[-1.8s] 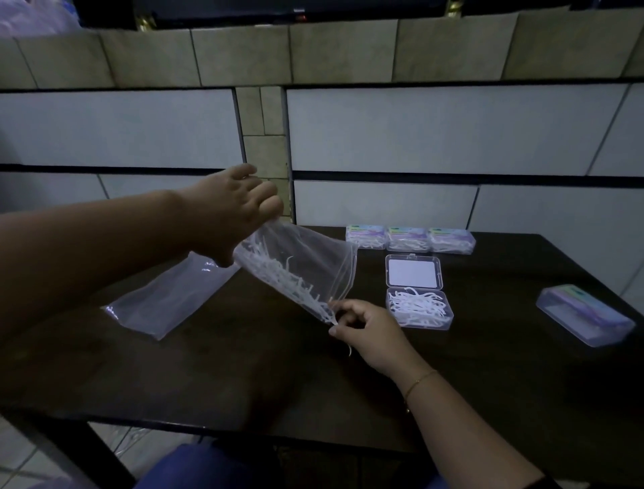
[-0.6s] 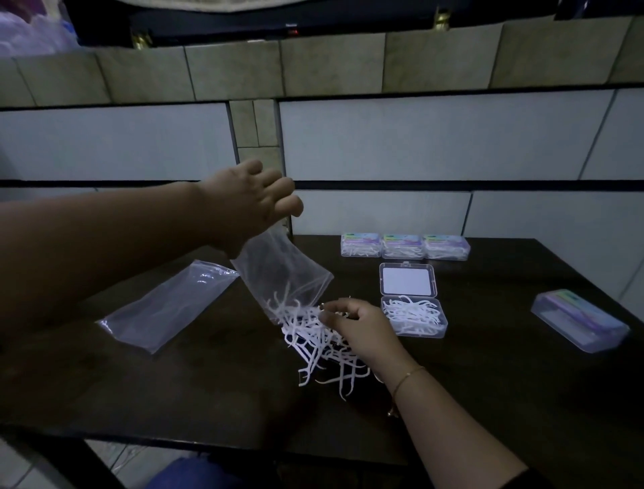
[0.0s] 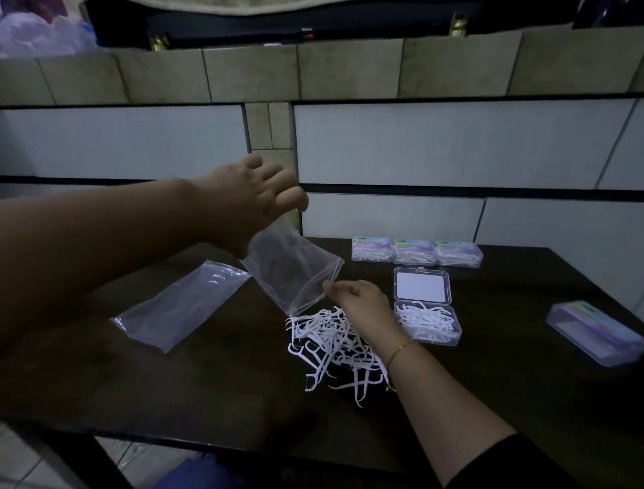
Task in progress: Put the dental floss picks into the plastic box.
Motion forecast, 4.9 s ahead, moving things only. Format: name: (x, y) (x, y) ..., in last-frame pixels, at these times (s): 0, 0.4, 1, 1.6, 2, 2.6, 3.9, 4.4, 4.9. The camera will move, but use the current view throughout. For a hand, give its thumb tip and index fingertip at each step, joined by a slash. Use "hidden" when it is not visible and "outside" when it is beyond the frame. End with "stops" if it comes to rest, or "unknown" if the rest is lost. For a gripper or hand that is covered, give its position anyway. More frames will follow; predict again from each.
clear plastic zip bag: (290, 267) (286, 276) (267, 267) (192, 301) stops
bunch of white floss picks: (334, 348) (334, 348) (334, 348) (334, 348) (334, 348) (337, 339) (345, 334) (326, 329) (326, 329)
left hand: (250, 254)/(304, 195) (257, 237)/(236, 196) (206, 278)/(194, 264) (169, 334)/(147, 305) (171, 314)/(121, 283) (325, 361)/(283, 365) (333, 310)/(340, 299) (421, 305)/(425, 296) (426, 331)/(371, 276)
right hand: (315, 277)/(317, 287) (332, 267)/(327, 274) (312, 255)/(304, 253) (236, 272)/(262, 246) (281, 272)/(291, 249) (350, 368)/(401, 376) (430, 297)/(426, 294) (461, 284)/(458, 281) (461, 308)/(447, 312)

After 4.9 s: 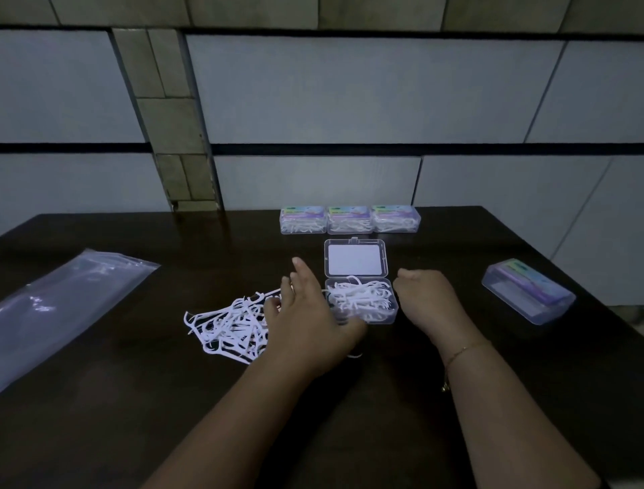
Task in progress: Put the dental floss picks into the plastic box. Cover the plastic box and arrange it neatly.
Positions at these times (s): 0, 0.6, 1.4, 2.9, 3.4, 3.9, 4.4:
clear hinged plastic floss box: (360, 297) (362, 298) (361, 296) (327, 236) stops
clear hinged plastic floss box: (528, 291) (528, 291) (528, 291) (528, 291) (528, 291) (508, 281) (391, 297)
left hand: (360, 312)/(295, 253) (369, 317)/(318, 237) (360, 307)/(318, 237) (318, 263)/(319, 228) (371, 268)/(372, 227) (475, 317)/(483, 268) (385, 310)/(341, 238)
right hand: (398, 280)/(384, 285) (390, 283)/(377, 283) (381, 247)/(375, 257) (339, 258)/(326, 229) (378, 260)/(376, 227) (490, 305)/(498, 267) (380, 307)/(370, 277)

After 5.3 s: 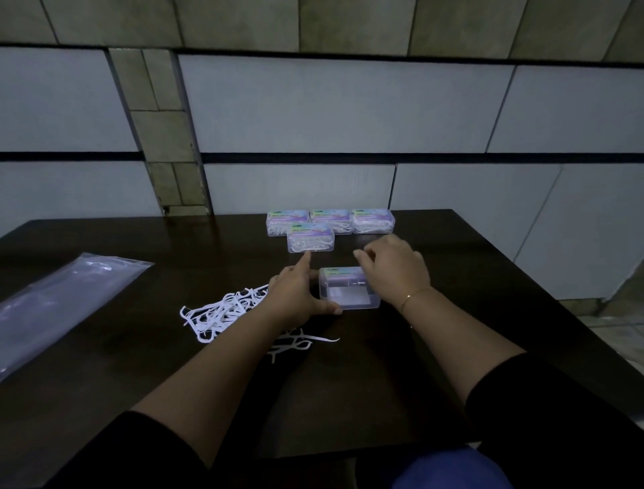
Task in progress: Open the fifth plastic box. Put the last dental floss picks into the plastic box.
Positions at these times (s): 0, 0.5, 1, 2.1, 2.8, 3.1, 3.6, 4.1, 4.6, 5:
left hand: (342, 308)/(307, 248) (337, 306)/(318, 259) (319, 297)/(288, 238) (276, 331)/(272, 334) (295, 321)/(295, 321) (323, 268)/(326, 269) (331, 266)/(333, 270) (229, 312)/(240, 293) (234, 330)/(234, 286) (231, 331)/(222, 274)
right hand: (357, 247)/(363, 253) (373, 220)/(365, 240) (365, 225)/(357, 244) (326, 340)/(335, 342) (361, 271)/(352, 263) (377, 267)/(370, 260) (380, 265)/(374, 256) (279, 313)/(275, 297) (238, 322)/(253, 308) (276, 298)/(274, 307)

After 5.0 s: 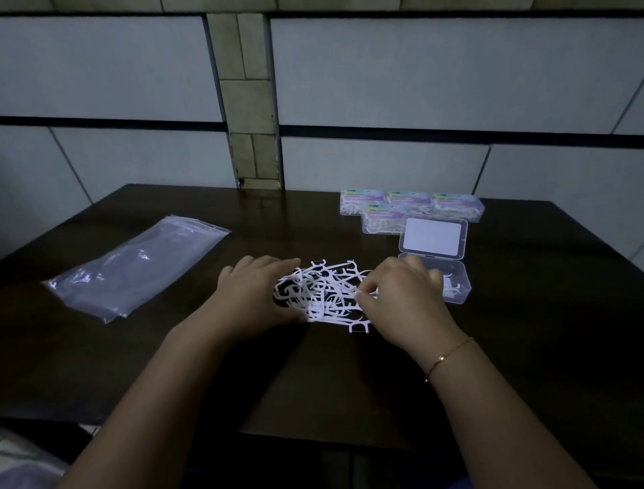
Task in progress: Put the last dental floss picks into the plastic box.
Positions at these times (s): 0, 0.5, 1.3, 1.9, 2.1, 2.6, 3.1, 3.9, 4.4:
left hand: (310, 307)/(303, 248) (292, 271)/(295, 250) (303, 248)/(293, 250) (387, 217)/(387, 209) (417, 228)/(419, 222) (434, 252)/(431, 242) (392, 260)/(398, 259) (429, 243)/(437, 238) (414, 256)/(419, 248)
right hand: (359, 278)/(355, 287) (426, 258)/(425, 259) (465, 264)/(462, 254) (486, 278)/(485, 266) (484, 277)/(484, 266) (480, 272)/(476, 265) (435, 285)/(424, 266) (454, 259)/(447, 256) (475, 260)/(468, 249)

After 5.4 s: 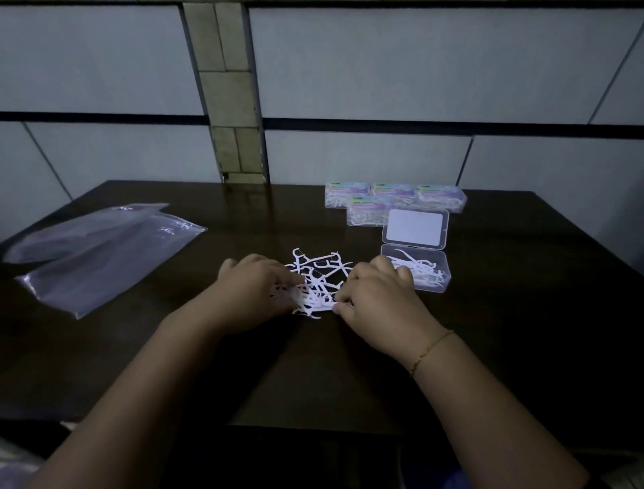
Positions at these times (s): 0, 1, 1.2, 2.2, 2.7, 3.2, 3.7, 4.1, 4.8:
bunch of white floss picks: (315, 287) (337, 279) (337, 282) (340, 292) (340, 292) (340, 292) (327, 292) (333, 287) (381, 297)
left hand: (302, 293)/(310, 270) (322, 279)/(328, 269) (321, 273)/(327, 268) (412, 242)/(409, 246) (375, 256)/(381, 250) (309, 291)/(304, 254) (308, 295)/(309, 286) (322, 264)/(326, 264) (400, 248)/(405, 249)
right hand: (327, 294)/(331, 291) (442, 248)/(432, 249) (436, 249)/(428, 249) (444, 245)/(437, 243) (422, 251)/(417, 249) (366, 318)/(386, 296) (380, 320)/(389, 318) (390, 323)/(397, 313) (445, 309)/(455, 306)

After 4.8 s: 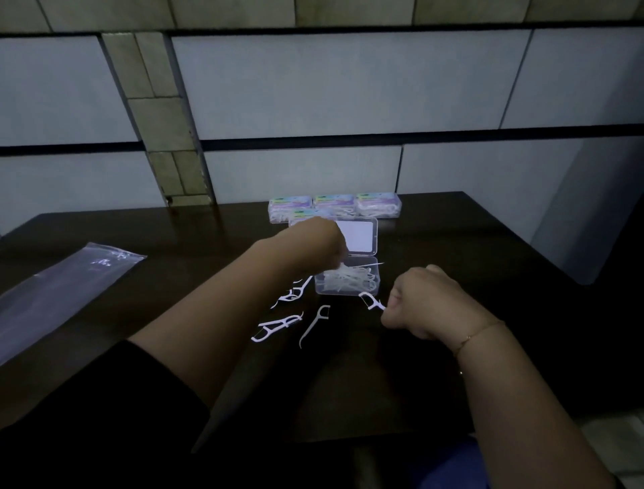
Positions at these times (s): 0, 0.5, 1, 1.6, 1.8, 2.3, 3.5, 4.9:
bunch of white floss picks: (289, 305) (289, 305) (289, 305) (289, 305) (289, 305) (210, 328) (221, 296) (293, 284)
left hand: (334, 257)/(341, 258) (327, 281)/(318, 270) (348, 297)/(319, 249) (335, 297)/(315, 245) (288, 292)/(268, 248) (235, 307)/(234, 297) (246, 280)/(247, 286) (322, 245)/(329, 241)
right hand: (377, 311)/(387, 307) (341, 258)/(346, 247) (387, 264)/(382, 268) (372, 274)/(351, 255) (338, 276)/(316, 253) (293, 313)/(272, 294) (288, 327)/(304, 320) (369, 254)/(369, 258)

